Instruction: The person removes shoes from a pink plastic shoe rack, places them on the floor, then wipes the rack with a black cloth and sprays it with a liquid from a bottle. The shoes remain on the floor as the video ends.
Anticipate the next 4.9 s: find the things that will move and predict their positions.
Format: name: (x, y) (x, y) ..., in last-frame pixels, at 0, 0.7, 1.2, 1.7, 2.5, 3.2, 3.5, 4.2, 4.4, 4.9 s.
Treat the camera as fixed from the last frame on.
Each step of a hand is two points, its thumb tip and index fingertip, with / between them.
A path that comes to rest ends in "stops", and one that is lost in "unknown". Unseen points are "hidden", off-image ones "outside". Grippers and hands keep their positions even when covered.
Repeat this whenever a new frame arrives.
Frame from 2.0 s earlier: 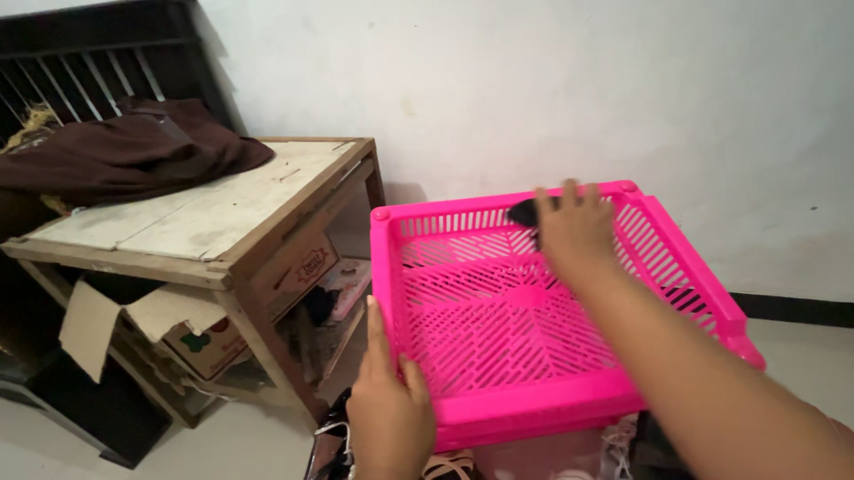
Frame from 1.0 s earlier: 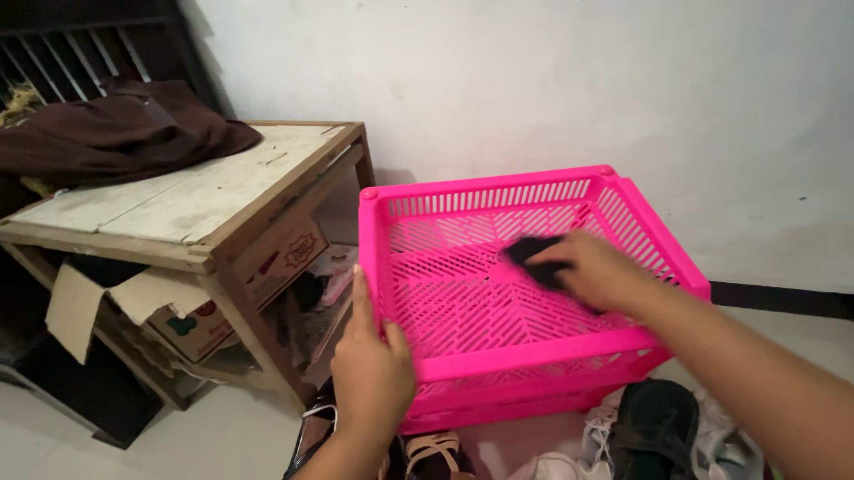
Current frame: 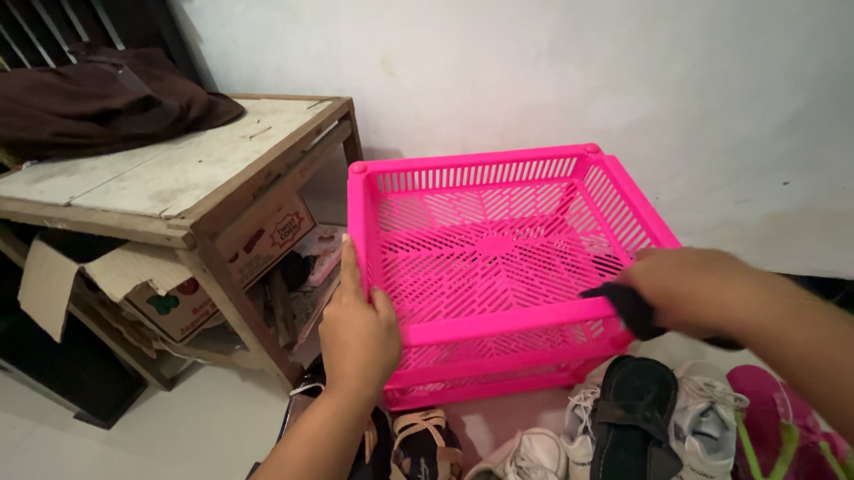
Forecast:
black cloth: (630, 308) (431, 312) (582, 283) (557, 290) (439, 367) (517, 357) (416, 370) (568, 349) (526, 375) (648, 257)
left hand: (377, 289)/(341, 234) (371, 271)/(341, 233) (377, 273)/(341, 234) (379, 281)/(340, 236) stops
right hand: (642, 323)/(630, 313) (429, 342)/(399, 299) (605, 312)/(579, 258) (590, 300)/(561, 266) (458, 395)/(438, 343) (538, 378)/(520, 333) (431, 406)/(402, 353) (599, 367)/(558, 328) (555, 383)/(529, 342) (626, 321)/(620, 260)

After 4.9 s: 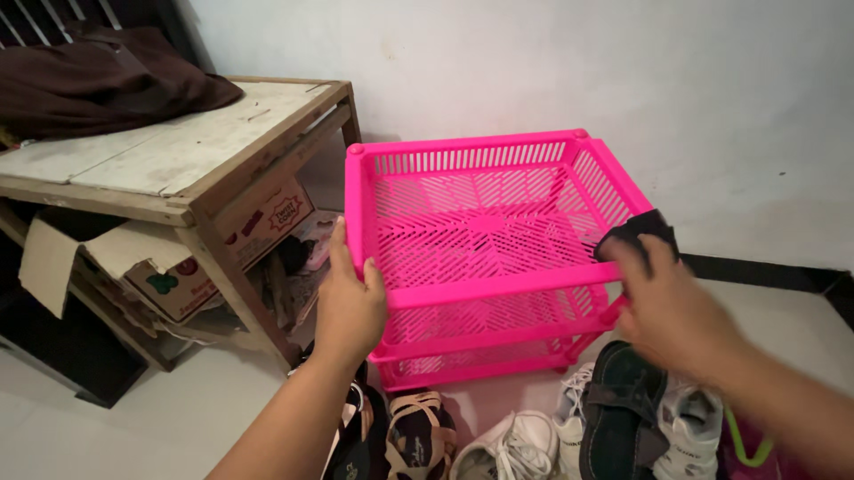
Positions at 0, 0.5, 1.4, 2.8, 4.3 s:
black cloth: (638, 237) (429, 266) (535, 255) (564, 334) (517, 410)
clear spray bottle with gold nozzle: (641, 309) (641, 309) (641, 309) (641, 309) (767, 241)
left hand: (368, 263)/(334, 218) (367, 267)/(330, 221) (365, 262)/(326, 214) (558, 356)/(549, 326) (548, 367)/(501, 354)
right hand: (615, 300)/(611, 240) (423, 346)/(413, 274) (562, 319)/(534, 263) (607, 343)/(593, 331) (827, 184)/(827, 164)

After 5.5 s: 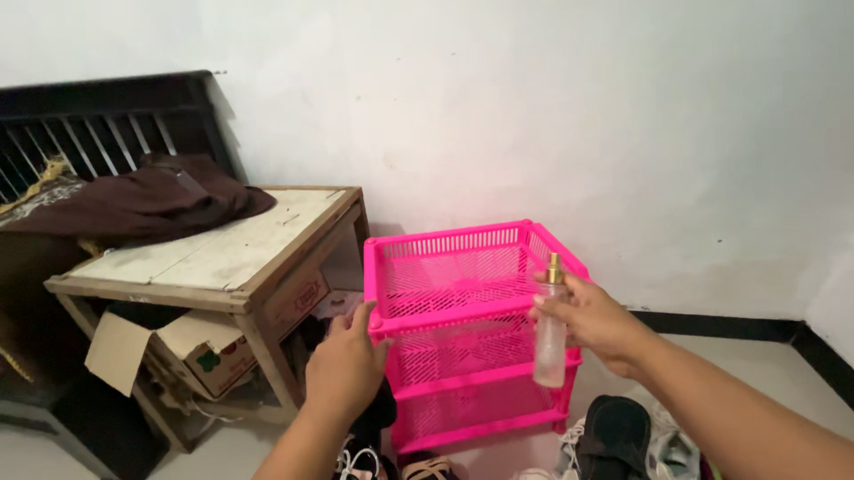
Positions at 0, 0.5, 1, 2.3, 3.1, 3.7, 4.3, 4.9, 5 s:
black cloth: (378, 407) (373, 412) (370, 409) (362, 344) (366, 354) stops
clear spray bottle with gold nozzle: (551, 327) (549, 345) (539, 352) (550, 339) (552, 307) (542, 324) (655, 291) (540, 327) (524, 308)
left hand: (390, 346)/(372, 307) (392, 353)/(384, 320) (390, 350)/(379, 348) (385, 364)/(351, 296) (387, 376)/(355, 302) (387, 373)/(356, 302) (386, 371)/(356, 300) (386, 376)/(358, 299) (390, 379)/(363, 298)
right hand: (535, 299)/(528, 290) (524, 310)/(497, 291) (524, 364)/(511, 323) (514, 322)/(510, 272) (530, 277)/(541, 243) (522, 291)/(536, 259) (633, 265)/(641, 230) (520, 318)/(513, 282) (498, 286)/(498, 251)

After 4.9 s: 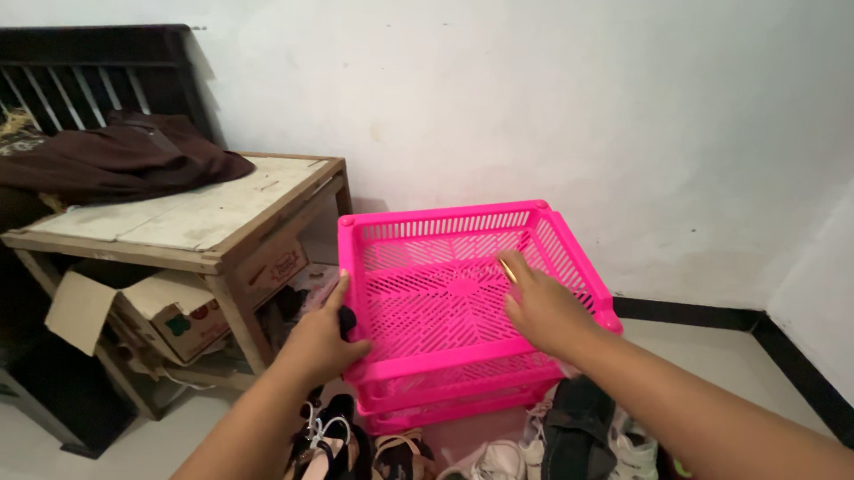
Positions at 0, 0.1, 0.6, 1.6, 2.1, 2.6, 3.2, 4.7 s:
black cloth: (346, 320) (347, 323) (343, 320) (337, 311) (339, 311) (340, 310) (341, 299) (341, 320)
clear spray bottle with gold nozzle: (527, 304) (513, 285) (506, 322) (666, 275) (559, 283) (632, 253) (607, 323) hidden
left hand: (367, 349)/(339, 270) (371, 353)/(345, 270) (371, 349)/(339, 269) (361, 339)/(338, 263) (362, 342)/(338, 262) (363, 339)/(339, 264) (368, 328)/(341, 261) (366, 336)/(339, 277)
right hand: (508, 295)/(503, 258) (488, 261)/(489, 225) (476, 309)/(464, 271) (647, 244)/(664, 207) (533, 258)/(539, 217) (624, 228)/(658, 202) (602, 309)/(607, 306) (524, 304)/(514, 281)

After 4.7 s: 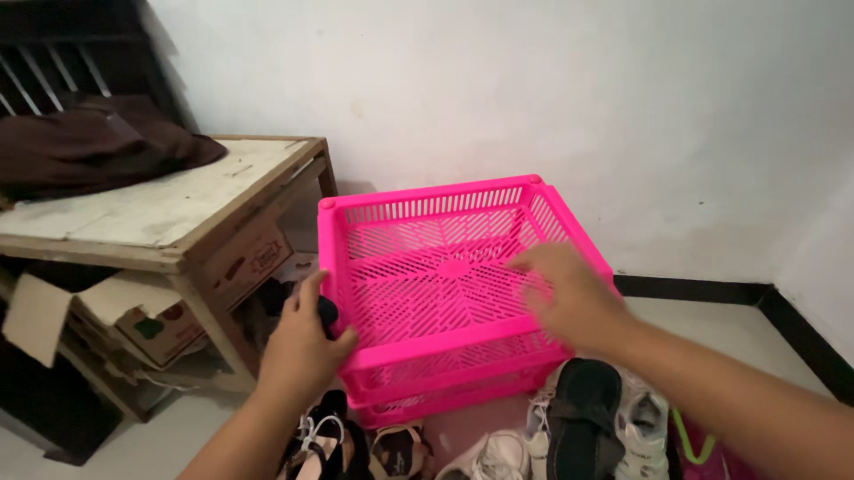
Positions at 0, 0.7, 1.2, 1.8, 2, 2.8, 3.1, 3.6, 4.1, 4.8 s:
black cloth: (326, 315) (333, 305) (452, 360) (544, 269) (507, 281) (533, 242) (451, 248) (499, 227) (428, 229) (534, 221)
left hand: (354, 331)/(321, 268) (338, 276)/(322, 249) (433, 301)/(393, 252) (346, 308)/(318, 278) (351, 312)/(303, 273) (353, 330)/(307, 270) (352, 329)/(307, 270) (349, 330)/(304, 269) (351, 336)/(305, 276) (356, 332)/(311, 274)
right hand: (524, 290)/(513, 266) (459, 329)/(461, 328) (459, 348)/(450, 337) (545, 293)/(556, 255) (506, 311)/(513, 284) (537, 263)/(532, 256) (454, 296)/(444, 278) (508, 262)/(493, 238) (423, 260)/(422, 241) (541, 248)/(536, 224)

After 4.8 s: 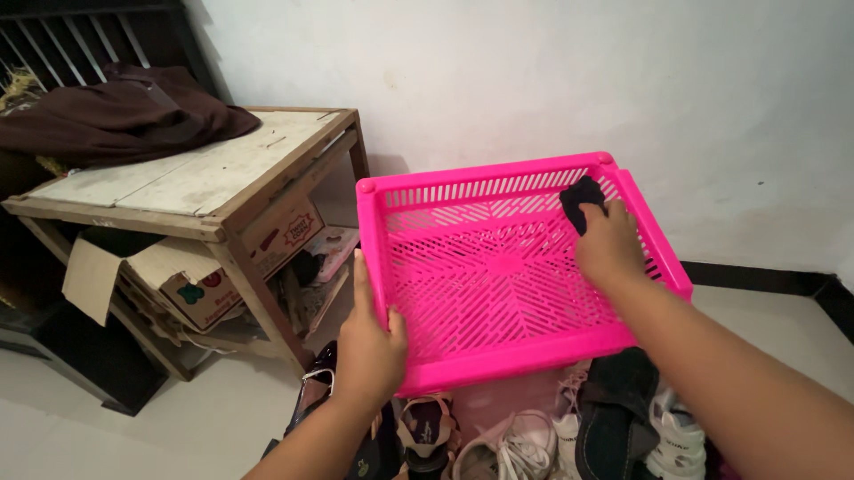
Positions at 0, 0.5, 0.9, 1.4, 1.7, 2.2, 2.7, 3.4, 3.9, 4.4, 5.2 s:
black cloth: (582, 203) (409, 301) (571, 239) (449, 287) (454, 326) (593, 284) (537, 317) (449, 337) (603, 307) (481, 323) (563, 221)
right hand: (589, 232)/(584, 206) (419, 348)/(398, 316) (592, 265)/(575, 238) (465, 326)/(440, 307) (504, 334)/(454, 334) (630, 289)/(604, 272) (568, 346)/(531, 305) (485, 355)/(456, 328) (644, 306)/(618, 298) (506, 315)/(475, 308) (584, 240)/(574, 215)

